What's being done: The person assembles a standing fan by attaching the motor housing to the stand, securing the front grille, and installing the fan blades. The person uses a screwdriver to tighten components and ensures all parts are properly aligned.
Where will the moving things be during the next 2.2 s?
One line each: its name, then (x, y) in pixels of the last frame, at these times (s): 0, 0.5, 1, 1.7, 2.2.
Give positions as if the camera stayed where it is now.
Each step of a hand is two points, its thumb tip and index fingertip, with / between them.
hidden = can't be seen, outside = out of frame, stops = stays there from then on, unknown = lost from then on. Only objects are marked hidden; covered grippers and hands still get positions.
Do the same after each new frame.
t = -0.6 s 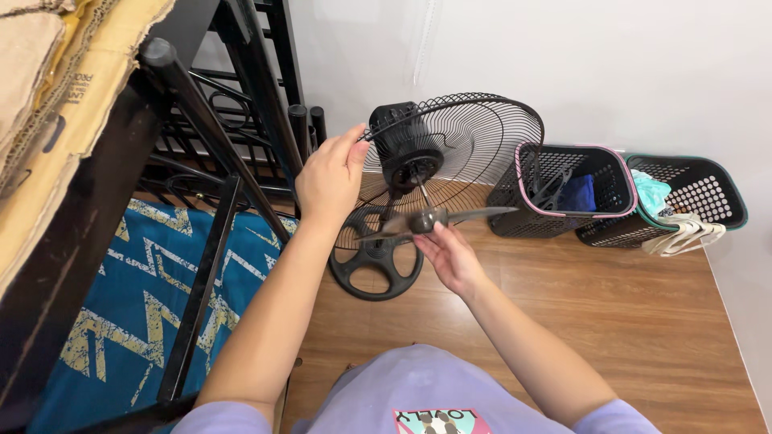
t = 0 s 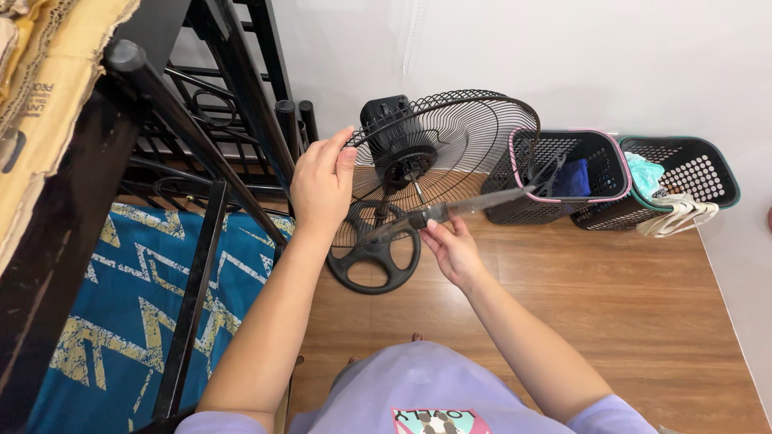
translucent gray fan blade: (427, 216) (422, 199) (423, 210) (417, 196) (415, 189)
right hand: (433, 225)/(441, 208) (442, 199)/(428, 201) (443, 207)/(430, 211) (436, 193)/(425, 197) (433, 184)/(422, 186)

